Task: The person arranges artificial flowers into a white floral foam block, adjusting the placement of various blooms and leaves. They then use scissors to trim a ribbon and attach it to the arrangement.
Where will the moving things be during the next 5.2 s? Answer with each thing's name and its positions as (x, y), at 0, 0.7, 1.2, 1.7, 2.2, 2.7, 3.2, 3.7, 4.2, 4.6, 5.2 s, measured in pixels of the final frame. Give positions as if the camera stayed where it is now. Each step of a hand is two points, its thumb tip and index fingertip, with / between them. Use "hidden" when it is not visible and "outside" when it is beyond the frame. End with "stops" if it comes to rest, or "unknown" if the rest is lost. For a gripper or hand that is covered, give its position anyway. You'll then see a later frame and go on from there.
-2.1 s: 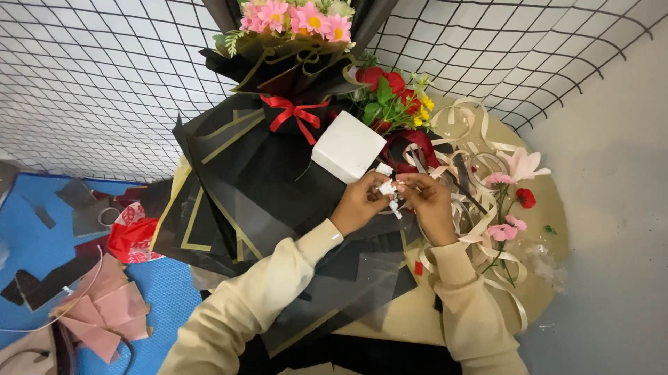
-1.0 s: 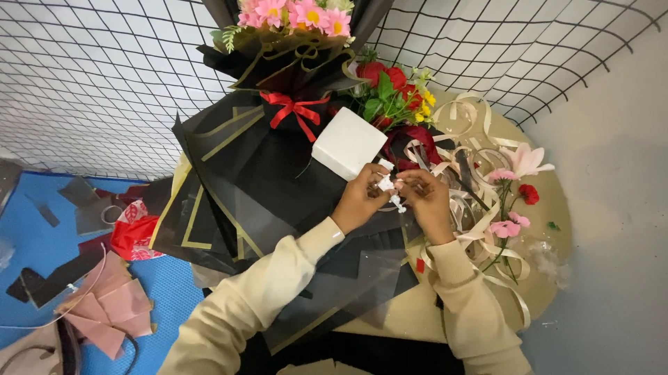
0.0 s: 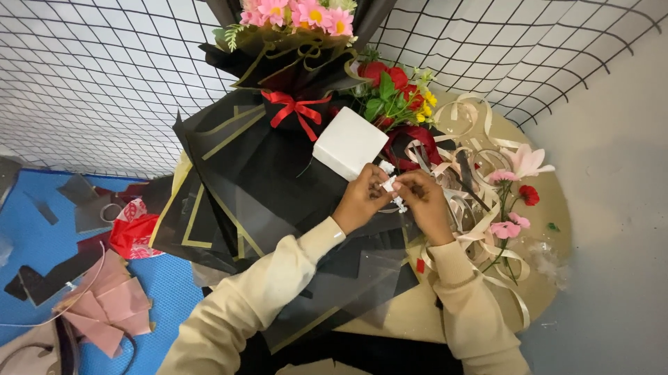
right hand: (396, 182)/(395, 180) (401, 181)/(396, 182) (399, 180)/(395, 178) (402, 181)/(398, 175) (411, 182)/(401, 177) (398, 181)/(397, 181) (405, 177)/(396, 178) (404, 177)/(398, 179) (403, 179)/(407, 183) (397, 182)/(397, 179) (396, 184)/(397, 180)

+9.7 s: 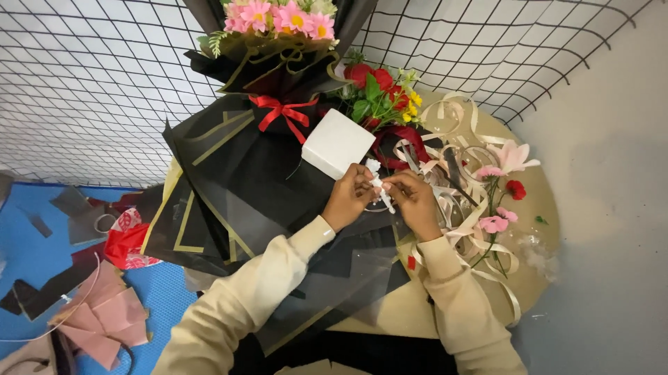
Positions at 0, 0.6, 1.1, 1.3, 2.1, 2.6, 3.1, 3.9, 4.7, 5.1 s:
left hand: (378, 189)/(371, 179) (384, 192)/(371, 176) (380, 195)/(372, 176) (378, 195)/(371, 175) (382, 187)/(374, 174) (380, 184)/(375, 176) (379, 185)/(376, 174) (381, 186)/(382, 175) (382, 190)/(385, 181) (381, 190)/(383, 182)

